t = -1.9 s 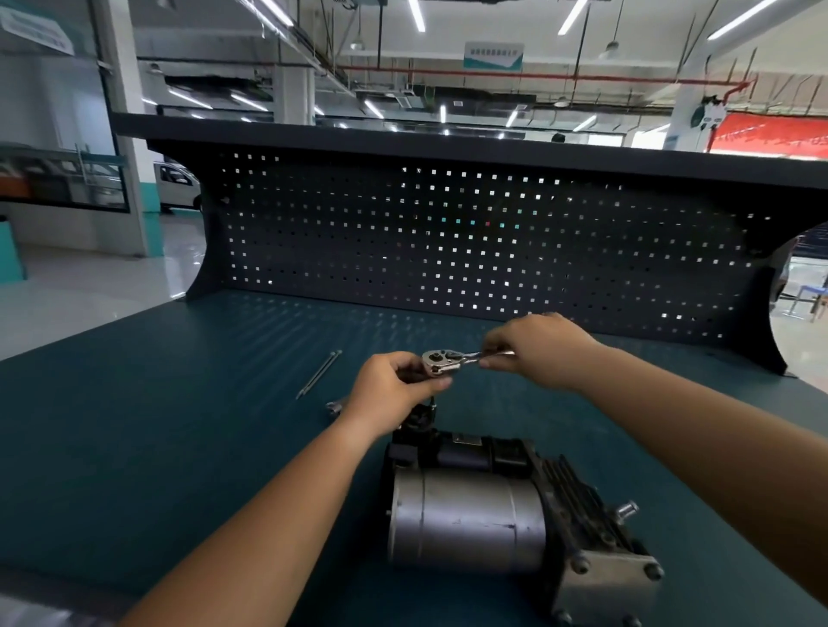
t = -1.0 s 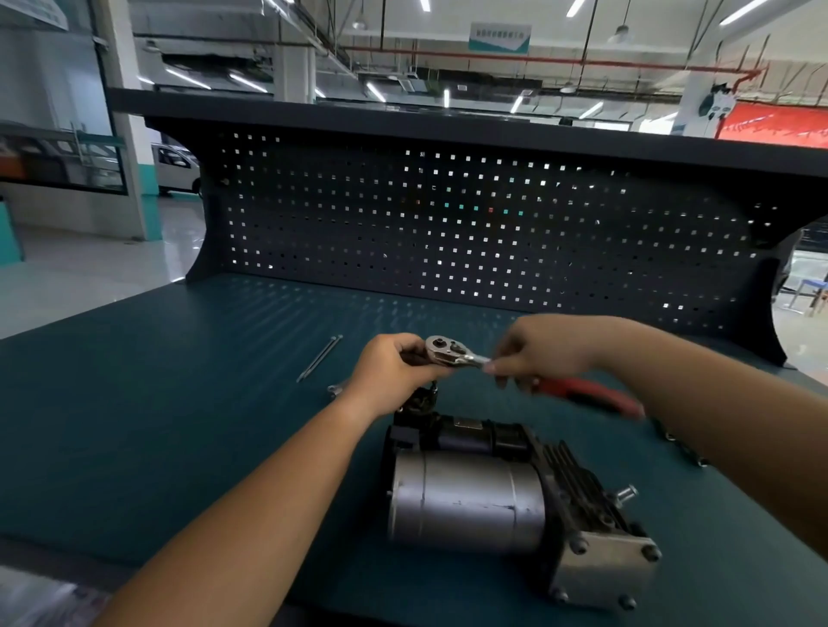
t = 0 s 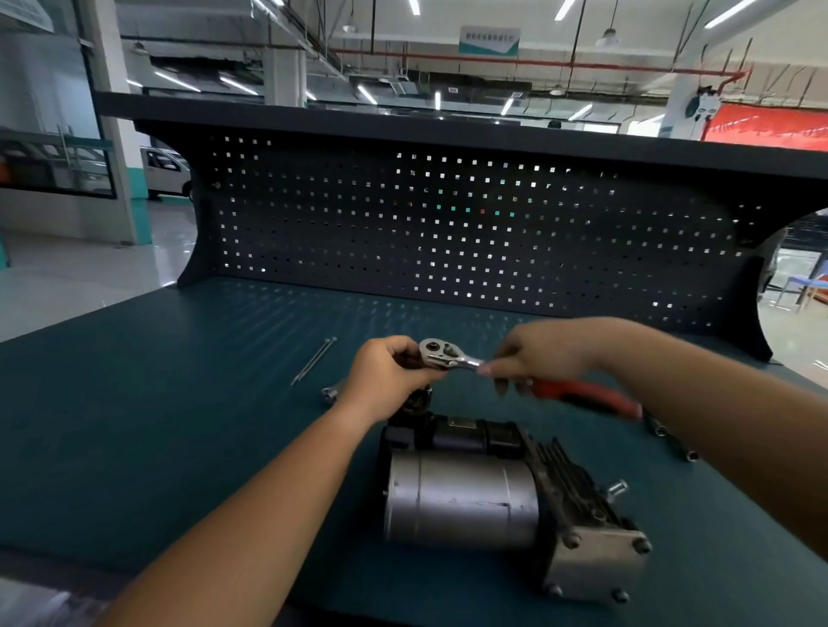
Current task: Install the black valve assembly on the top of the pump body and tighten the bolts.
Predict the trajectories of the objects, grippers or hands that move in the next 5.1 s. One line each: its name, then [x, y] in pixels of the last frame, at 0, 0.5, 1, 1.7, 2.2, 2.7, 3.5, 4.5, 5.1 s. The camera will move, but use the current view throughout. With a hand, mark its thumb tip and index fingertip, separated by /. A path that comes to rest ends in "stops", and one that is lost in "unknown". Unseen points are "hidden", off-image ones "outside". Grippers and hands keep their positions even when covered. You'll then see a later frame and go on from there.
red-handled ratchet wrench: [524, 380] [493, 348] [448, 427] [499, 361] [470, 429] [490, 340] [503, 428] [449, 429] [492, 346]
right hand: [467, 368]/[500, 394] [472, 346]/[491, 352] [415, 378]/[429, 417] [472, 355]/[497, 361] [429, 382]/[448, 419] [475, 338]/[476, 336] [449, 396]/[485, 426] [415, 381]/[430, 419] [469, 347]/[478, 344]

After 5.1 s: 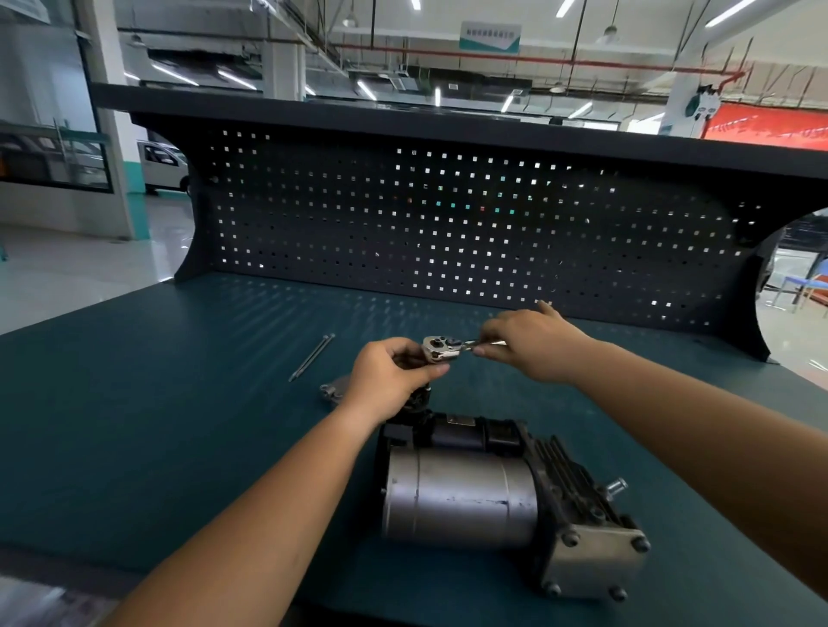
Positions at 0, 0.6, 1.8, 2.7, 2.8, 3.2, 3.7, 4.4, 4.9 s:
red-handled ratchet wrench: [492, 344] [460, 433] [464, 431] [513, 394] [502, 428] [487, 424] [490, 355] [507, 427] [487, 347]
left hand: [444, 367]/[437, 358] [429, 382]/[433, 362] [429, 383]/[432, 364] [444, 375]/[440, 361] [439, 378]/[437, 365] [429, 376]/[433, 365] [443, 370]/[441, 358] [432, 379]/[433, 368] [447, 369]/[438, 360]
right hand: [469, 344]/[477, 342] [423, 382]/[452, 417] [422, 379]/[461, 409] [462, 378]/[514, 393] [443, 379]/[497, 407] [432, 377]/[466, 421] [466, 354]/[498, 354] [439, 393]/[489, 421] [459, 350]/[497, 345]

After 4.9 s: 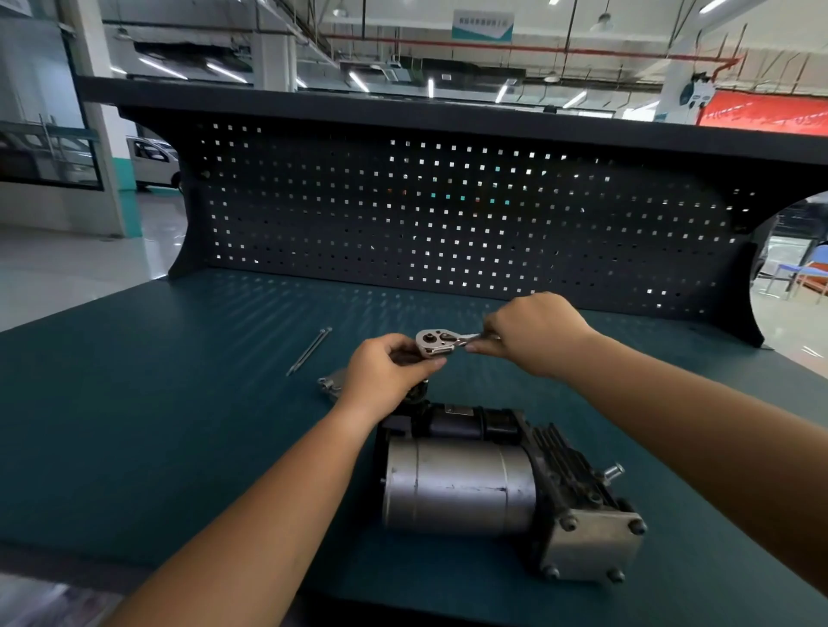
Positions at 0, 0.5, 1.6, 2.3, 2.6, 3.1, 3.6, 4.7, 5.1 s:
red-handled ratchet wrench: [484, 337] [484, 417] [468, 359] [659, 404] [724, 462] [732, 453] hidden hidden outside
left hand: [444, 360]/[435, 351] [432, 366]/[430, 355] [441, 364]/[440, 359] [630, 378]/[610, 308] [813, 589]/[734, 477] [774, 515]/[719, 463] unknown
right hand: [456, 341]/[493, 335] [430, 364]/[461, 409] [450, 358]/[503, 371] [629, 396]/[644, 414] [724, 470]/[731, 484] [733, 457]/[741, 478] unknown

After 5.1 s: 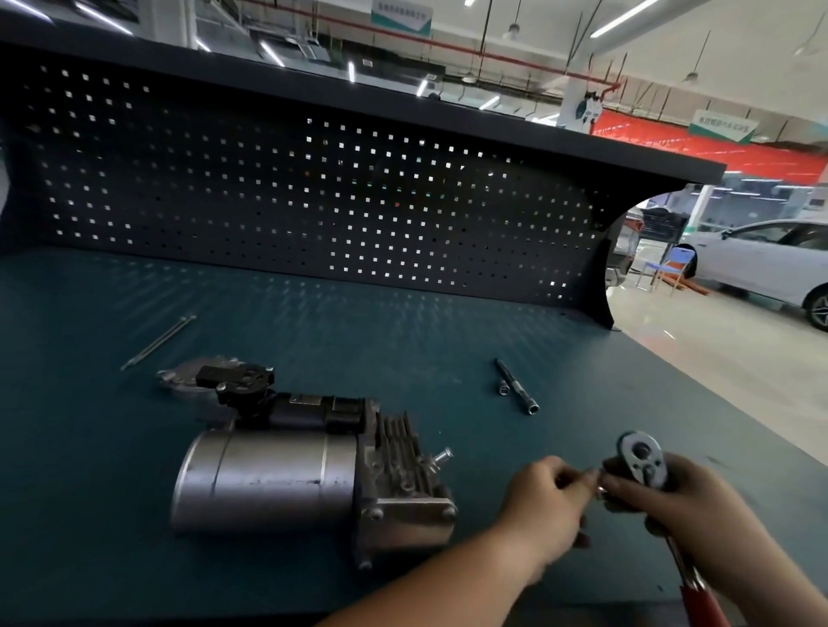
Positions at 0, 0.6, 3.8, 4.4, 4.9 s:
red-handled ratchet wrench: [683, 566] [609, 405] hidden hidden [600, 434]
steel bit socket: [600, 489] hidden [548, 382] stops
short steel socket: [503, 388] [503, 388] [566, 540] hidden hidden
left hand: [595, 468]/[589, 492] [547, 455]/[537, 442] [621, 560]/[607, 529] unknown
right hand: [595, 487]/[597, 479] [562, 380]/[553, 375] unknown

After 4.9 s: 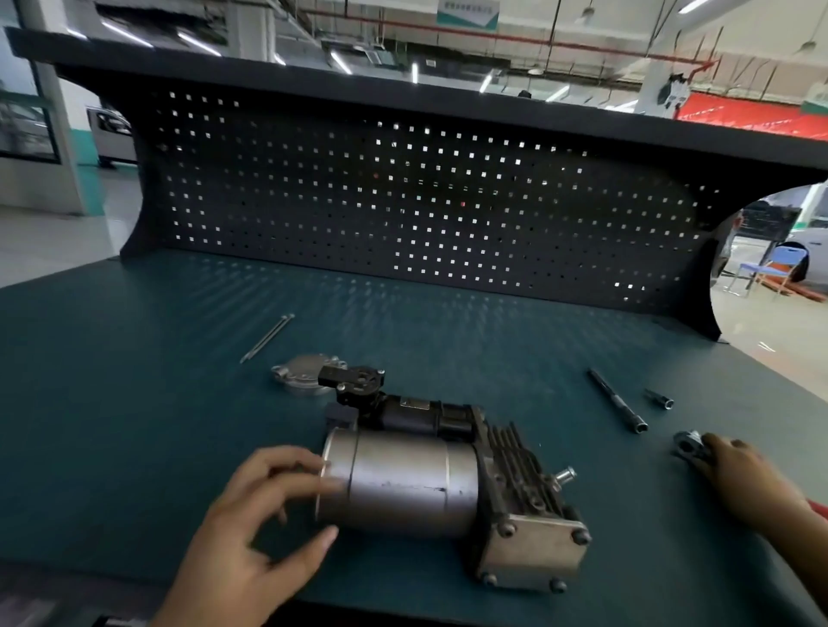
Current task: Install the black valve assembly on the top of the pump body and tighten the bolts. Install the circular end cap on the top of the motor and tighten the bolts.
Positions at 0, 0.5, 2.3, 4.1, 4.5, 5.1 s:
red-handled ratchet wrench: [724, 463] [760, 485] stops
air pump with silver motor and black valve assembly: [442, 478] [431, 472] [496, 401] [484, 383] [472, 374] [479, 384]
circular metal end cap: [307, 372] [307, 372] [307, 372] hidden [519, 490] [624, 470]
left hand: [333, 530]/[342, 472] [345, 522]/[349, 446] [459, 383]/[448, 347] [467, 378]/[443, 351] [443, 365]/[433, 340] [447, 377]/[441, 346]
right hand: [689, 459]/[702, 455] [387, 558]/[418, 427] [537, 382]/[525, 332] unknown

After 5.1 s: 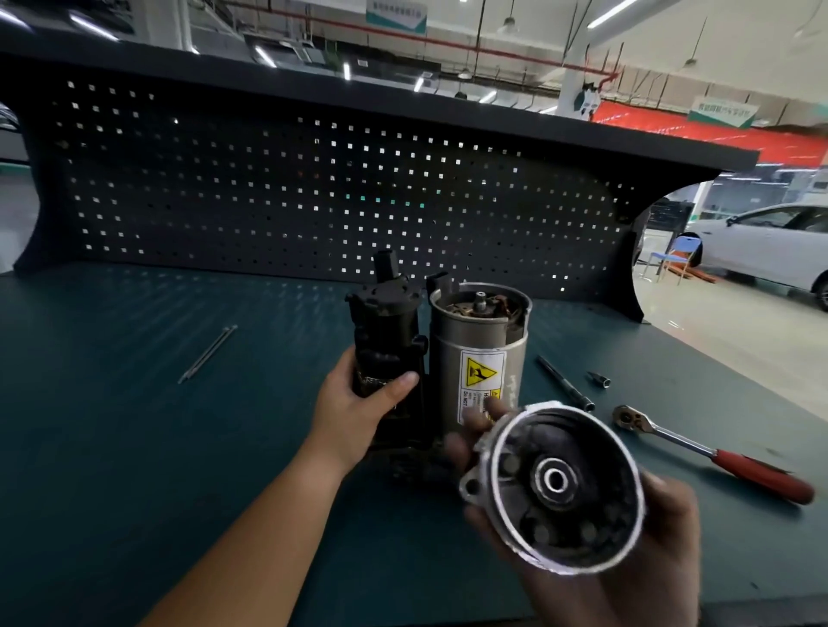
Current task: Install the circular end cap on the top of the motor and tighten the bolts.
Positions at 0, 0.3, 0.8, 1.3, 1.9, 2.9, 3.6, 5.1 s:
circular metal end cap: [584, 448] [612, 437] [591, 474] [599, 469] [546, 231] [471, 288] stops

